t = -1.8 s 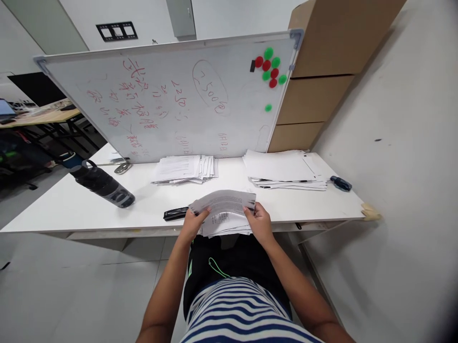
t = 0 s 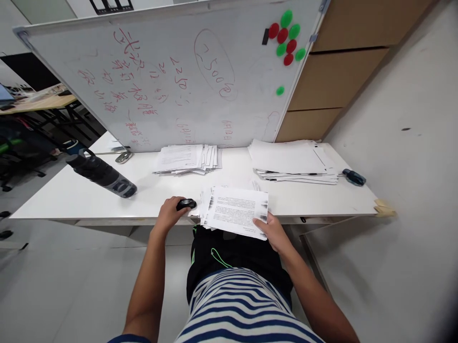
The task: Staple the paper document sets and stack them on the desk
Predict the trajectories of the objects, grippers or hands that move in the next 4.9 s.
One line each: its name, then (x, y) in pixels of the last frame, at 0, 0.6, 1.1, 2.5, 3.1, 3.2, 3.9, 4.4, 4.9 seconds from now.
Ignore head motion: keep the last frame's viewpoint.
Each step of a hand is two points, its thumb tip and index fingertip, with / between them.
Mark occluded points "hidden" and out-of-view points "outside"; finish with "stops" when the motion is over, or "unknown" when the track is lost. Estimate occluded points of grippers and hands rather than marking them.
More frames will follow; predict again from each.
printed paper set with dark edge marks: (238, 212) (218, 219) (205, 220) (211, 219) (205, 219) (205, 220) (224, 212) (228, 204) (231, 201)
left hand: (189, 207)/(186, 199) (187, 210)/(185, 205) (186, 212)/(186, 201) (196, 190)/(192, 186) (175, 192)/(182, 194) (176, 195)/(181, 202) (173, 194)/(180, 202) (173, 195)/(179, 202) (170, 190)/(172, 197)
right hand: (253, 217)/(252, 209) (232, 222)/(231, 210) (218, 221)/(216, 209) (227, 221)/(227, 228) (224, 222)/(224, 219) (225, 221)/(224, 218) (250, 212)/(248, 217) (253, 202)/(248, 201) (274, 195)/(275, 191)

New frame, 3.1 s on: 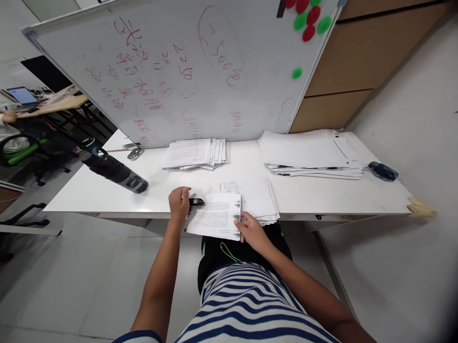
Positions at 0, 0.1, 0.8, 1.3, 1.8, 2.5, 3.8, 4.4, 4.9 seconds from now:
black stapler: (193, 202) (193, 203) (190, 201) (192, 200) (187, 195) (173, 198) stops
printed paper set with dark edge marks: (215, 215) (214, 216) (233, 209) (237, 201) (241, 198) (241, 198) hidden hidden hidden
lightly printed paper set with emblem: (188, 152) (188, 152) (188, 152) (188, 152) (188, 152) (188, 152) (235, 184) (236, 184) (246, 188)
left hand: (184, 190)/(191, 191) (185, 192)/(191, 199) (182, 191)/(189, 199) (182, 192)/(189, 198) (179, 187)/(182, 193) (202, 159)/(198, 155) (208, 174)/(205, 168) (210, 174)/(210, 171) (221, 181)/(222, 179)
right hand: (234, 220)/(233, 217) (234, 219)/(233, 216) (261, 211)/(259, 215) (265, 200)/(259, 199) (287, 192)/(288, 188) (289, 190)/(288, 187) (262, 207)/(257, 195) (261, 203)/(257, 203) (260, 199)/(262, 196)

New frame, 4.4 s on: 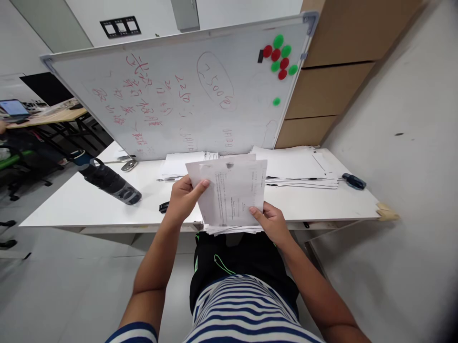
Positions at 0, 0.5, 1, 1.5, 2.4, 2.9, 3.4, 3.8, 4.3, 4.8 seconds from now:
black stapler: (165, 207) (165, 207) (165, 207) (165, 207) (165, 207) (179, 204) (180, 207) (181, 210) stops
lightly printed paper set with emblem: (229, 191) (238, 195) (228, 180) (231, 195) (232, 198) (245, 202) (220, 210) (209, 214) (203, 218) (206, 219)
left hand: (206, 181)/(206, 179) (216, 187)/(217, 186) (198, 187)/(200, 182) (216, 208)/(216, 196) (215, 202)/(212, 194) (183, 205)/(178, 196) (181, 210)/(180, 201) (184, 213)/(184, 204) (189, 187)/(190, 187) (196, 187)/(191, 184)
right hand: (252, 209)/(249, 209) (251, 205)/(253, 203) (247, 199)/(244, 199) (252, 203)/(248, 202) (250, 209)/(249, 206) (262, 208)/(260, 206) (239, 213)/(237, 209) (226, 218)/(223, 213) (217, 224)/(215, 223) (219, 226)/(217, 227)

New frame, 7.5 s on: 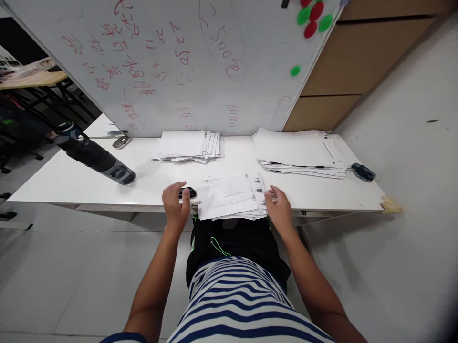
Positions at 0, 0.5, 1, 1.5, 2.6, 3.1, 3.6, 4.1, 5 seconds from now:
lightly printed paper set with emblem: (226, 196) (226, 195) (234, 195) (233, 194) (235, 192) (235, 192) (235, 192) (235, 192) hidden
paper set with printed lines: (181, 144) (181, 144) (181, 144) (181, 144) (181, 144) (181, 144) (182, 143) (202, 137) (233, 194)
right hand: (267, 192)/(269, 186) (268, 182)/(267, 174) (267, 181)/(268, 172) (267, 179)/(264, 169) (268, 180)/(271, 168) (266, 179)/(270, 166) (266, 178)/(268, 167) (267, 180)/(269, 167) (258, 198)/(251, 192)

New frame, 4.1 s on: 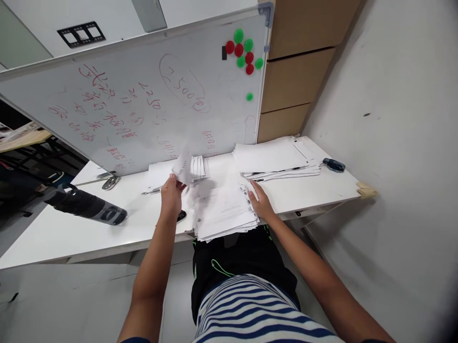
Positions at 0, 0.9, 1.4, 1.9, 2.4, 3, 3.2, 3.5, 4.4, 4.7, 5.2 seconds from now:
black stapler: (180, 215) (180, 215) (180, 215) (180, 215) (180, 215) (180, 215) (180, 215) (180, 215) (174, 222) (174, 224) (179, 224)
paper set with printed lines: (182, 167) (220, 214) (223, 216) (220, 216) (219, 212) (221, 202) (219, 204) (221, 208) (226, 212) (208, 220) (200, 222)
left hand: (172, 175)/(180, 174) (184, 230)/(191, 228) (193, 227)/(192, 226) (192, 227)/(190, 227) (196, 230)/(193, 230) (200, 222)/(193, 211) (205, 212)/(204, 206) (206, 212)/(205, 205) (177, 223)/(174, 217) (179, 226)/(177, 220) (175, 204)/(179, 205)
right hand: (249, 193)/(249, 180) (240, 213)/(235, 208) (238, 217)/(236, 215) (247, 210)/(243, 219) (249, 207)/(249, 218) (239, 203)/(240, 198) (236, 205)/(236, 198) (239, 206)/(240, 198) (242, 213)/(241, 208) (222, 218)/(221, 215) (214, 219)/(211, 214)

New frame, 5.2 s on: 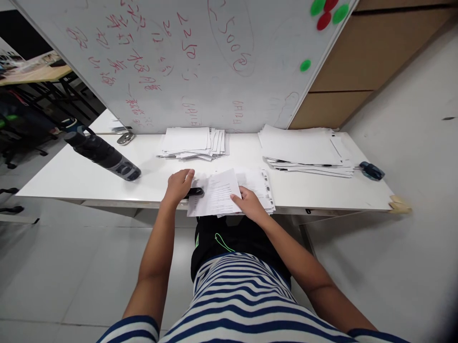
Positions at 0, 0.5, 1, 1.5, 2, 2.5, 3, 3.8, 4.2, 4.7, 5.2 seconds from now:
paper set with printed lines: (215, 194) (217, 194) (217, 194) (226, 193) (237, 192) (241, 190) stops
white printed paper sheets: (187, 140) (187, 140) (187, 140) (187, 140) (187, 140) (187, 140) (187, 140) (187, 140) (189, 136) (188, 136) (190, 124)
left hand: (193, 172)/(195, 174) (201, 173)/(199, 172) (203, 175)/(199, 172) (189, 184)/(189, 193) (187, 184)/(188, 192) (187, 184)/(188, 192) (185, 179)/(184, 187) (205, 149)/(202, 147) (204, 147)/(202, 147) (202, 146)/(201, 146) (180, 134)/(178, 138)
right hand: (232, 195)/(228, 189) (234, 194)/(231, 189) (234, 194)/(231, 190) (244, 190)/(241, 191) (257, 192)/(253, 189) (263, 191)/(269, 182) (280, 183)/(287, 174) stops

